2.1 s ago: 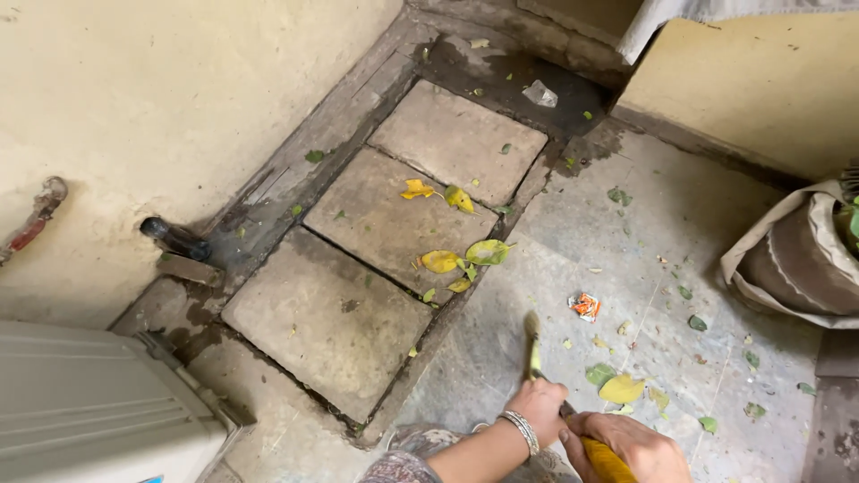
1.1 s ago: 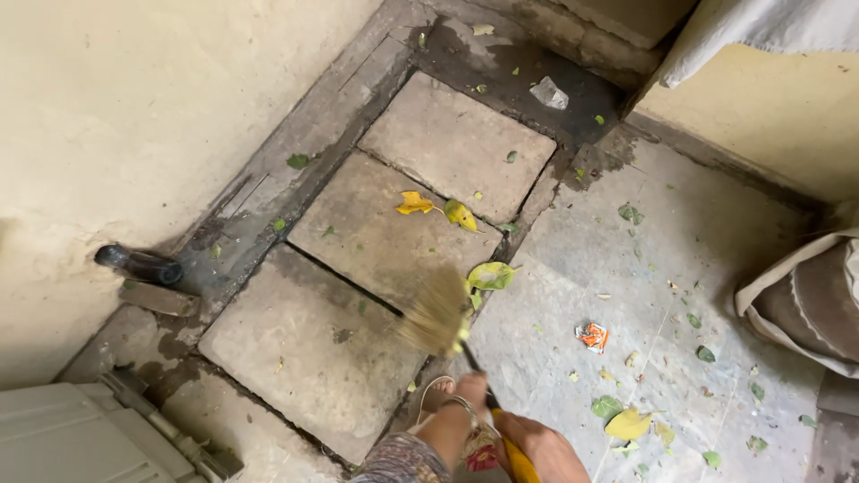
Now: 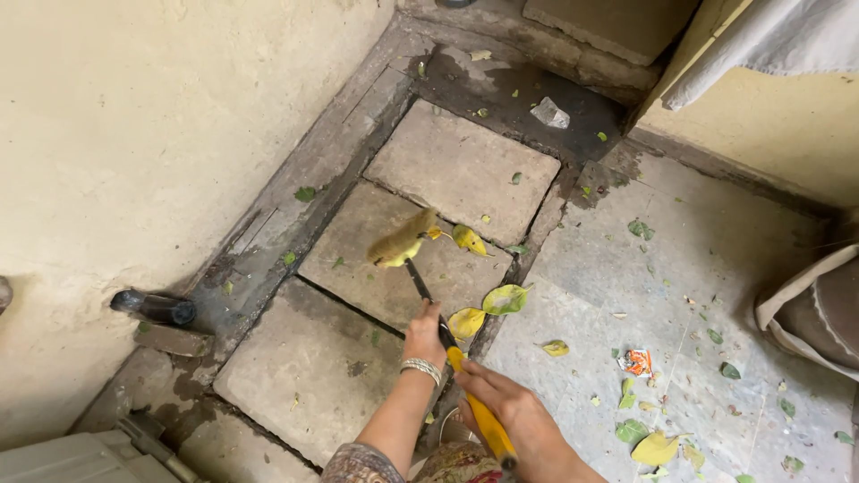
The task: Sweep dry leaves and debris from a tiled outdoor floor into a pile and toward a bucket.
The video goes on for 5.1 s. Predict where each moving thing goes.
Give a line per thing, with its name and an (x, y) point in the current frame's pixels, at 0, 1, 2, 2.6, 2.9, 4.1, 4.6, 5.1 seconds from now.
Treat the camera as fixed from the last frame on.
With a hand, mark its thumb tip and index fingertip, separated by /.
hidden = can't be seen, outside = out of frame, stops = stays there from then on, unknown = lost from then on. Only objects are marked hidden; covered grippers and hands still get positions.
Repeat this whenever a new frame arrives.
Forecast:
broom with yellow and black handle: (423, 291) (587, 384) (567, 428) (558, 422) (553, 437) (594, 436) (687, 414) (699, 432)
bunch of dry yellow and green leaves: (490, 303) (626, 398) (646, 453) stops
left hand: (437, 335)/(439, 301) (598, 413)/(594, 412) (559, 469)/(566, 469) outside/(553, 459) (549, 481)/(544, 459) outside/(610, 476) outside/(678, 457) outside/(701, 480)
right hand: (468, 409)/(458, 379) (574, 428)/(580, 414) outside outside outside outside outside outside

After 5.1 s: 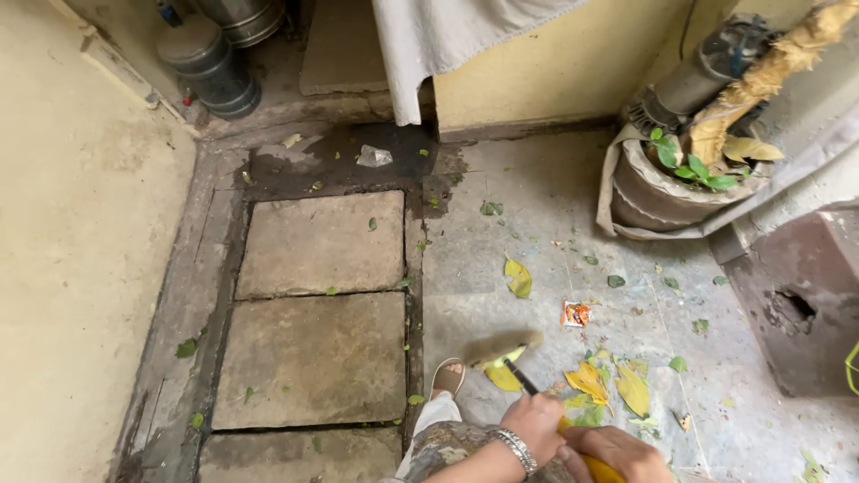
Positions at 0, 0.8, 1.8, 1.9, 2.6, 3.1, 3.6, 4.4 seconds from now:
broom with yellow and black handle: (523, 381) (363, 221) (443, 234) (421, 224) (487, 243) (485, 179) (526, 175) (593, 115)
left hand: (561, 429)/(554, 417) (392, 259)/(384, 249) (469, 281)/(471, 276) (448, 272)/(450, 266) (511, 284)/(510, 277) (498, 230)/(502, 220) (528, 233)/(532, 219) (581, 172)/(595, 160)
right hand: (566, 454)/(567, 445) (380, 258)/(379, 244) (498, 280)/(495, 265) (468, 276)/(467, 256) (534, 286)/(523, 262) (524, 234)/(525, 220) (546, 196)/(546, 187) (600, 153)/(611, 140)

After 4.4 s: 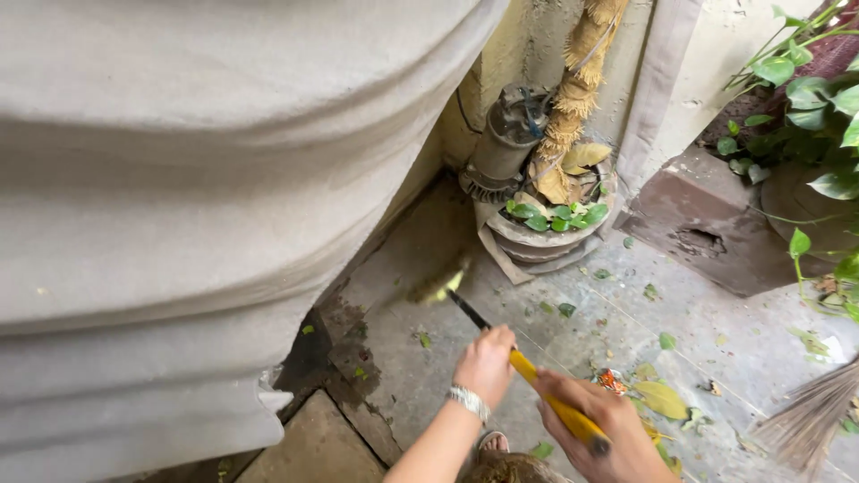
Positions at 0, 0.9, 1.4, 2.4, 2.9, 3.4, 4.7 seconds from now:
broom with yellow and black handle: (476, 318) (517, 332) (660, 414) (481, 394) (682, 448) (772, 441) (792, 344)
bunch of dry yellow and green leaves: (651, 405) (651, 405) (631, 419) (642, 449) stops
left hand: (506, 361)/(508, 339) (506, 408)/(498, 362) (667, 475)/(673, 457) (502, 419)/(484, 393) outside/(704, 474) outside/(765, 457) (762, 395)/(781, 387)
right hand: (543, 411)/(539, 384) (556, 393)/(553, 369) outside/(690, 478) outside/(546, 475) outside outside outside

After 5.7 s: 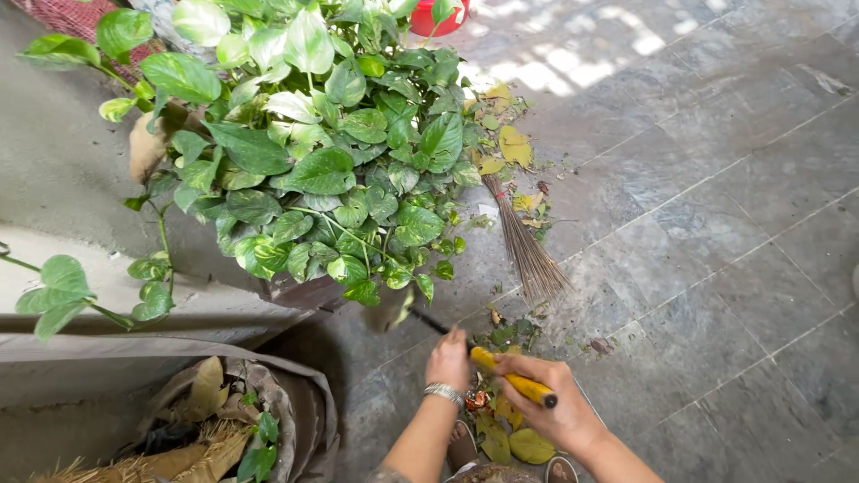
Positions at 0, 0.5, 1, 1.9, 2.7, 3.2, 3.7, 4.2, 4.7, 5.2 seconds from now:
broom with yellow and black handle: (440, 327) (546, 397) (626, 436) (753, 479) outside outside (763, 471) (830, 419) (797, 363) (785, 337)
bunch of dry yellow and green leaves: (511, 424) (511, 424) (511, 424) (511, 424) (511, 424) (561, 434) (641, 402) (701, 374) (704, 355) (720, 351)
left hand: (462, 355)/(463, 332) (582, 439)/(576, 428) outside/(693, 482) outside outside outside outside/(766, 475) (841, 427)/(810, 414) (817, 366)/(791, 361) (811, 316)/(780, 320)
right hand: (504, 383)/(502, 371) (622, 468)/(628, 452) unknown

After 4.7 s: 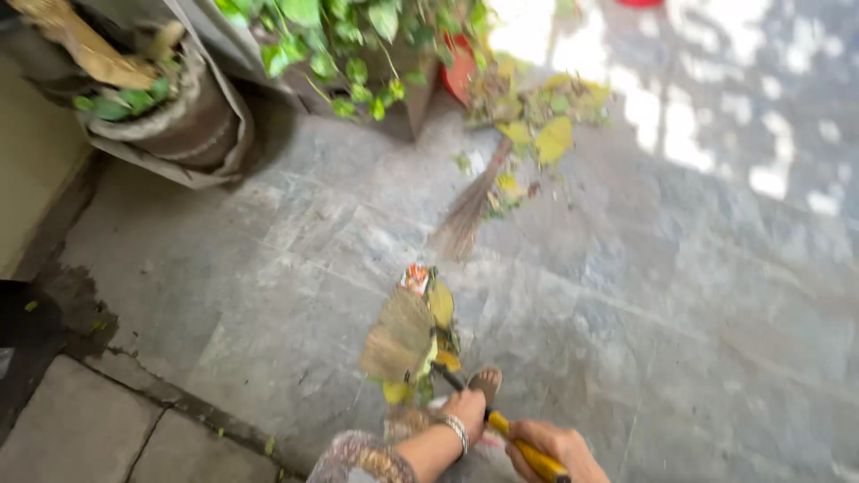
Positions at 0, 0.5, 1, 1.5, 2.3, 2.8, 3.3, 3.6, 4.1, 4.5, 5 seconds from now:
broom with yellow and black handle: (454, 381) (469, 363) (589, 337) (632, 315) (510, 346) (630, 339) (542, 399) (529, 447) (658, 361) (700, 364) (825, 478)
bunch of dry yellow and green leaves: (438, 342) (434, 337) (574, 360) (720, 393) (760, 467) (760, 467) (760, 467) (760, 467) (713, 395) (735, 355) (762, 344)
left hand: (484, 420)/(478, 404) (518, 388)/(502, 373) (622, 332)/(611, 328) (701, 323)/(679, 315) (549, 339)/(538, 328) (707, 345)/(680, 332) (634, 412)/(609, 395) (596, 431)/(583, 421) (721, 384)/(718, 379) (771, 400)/(770, 394) outside
right hand: (511, 441)/(511, 425) (558, 400)/(549, 388) (682, 355)/(676, 340) (710, 351)/(704, 340) (605, 379)/(591, 359) unknown

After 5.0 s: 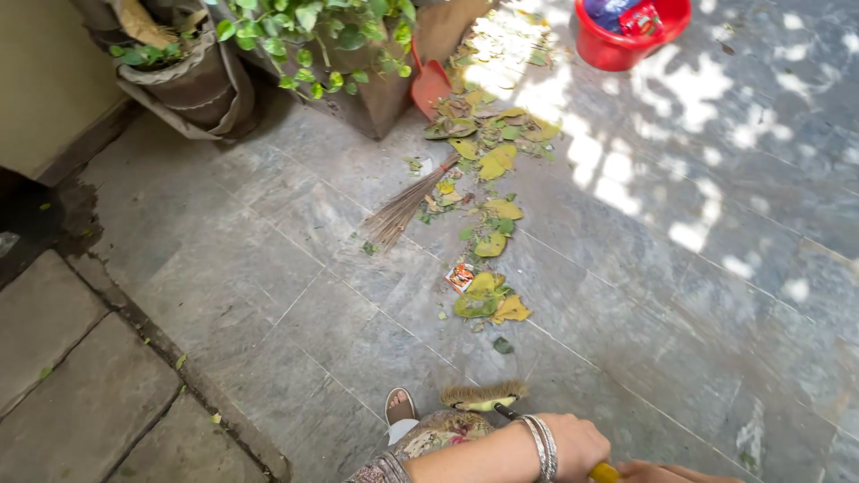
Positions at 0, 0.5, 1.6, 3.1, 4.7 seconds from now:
broom with yellow and black handle: (510, 415) (511, 334) (502, 194) (567, 44) (476, 39)
bunch of dry yellow and green leaves: (489, 295) (505, 289) (497, 57) outside outside
left hand: (588, 477)/(596, 467) (554, 366)/(557, 359) (541, 203)/(545, 204) (601, 76)/(600, 69) (518, 50)/(518, 43)
right hand: (603, 471)/(592, 448) (587, 376)/(581, 361) (585, 237)/(584, 237) (641, 76)/(637, 71) unknown

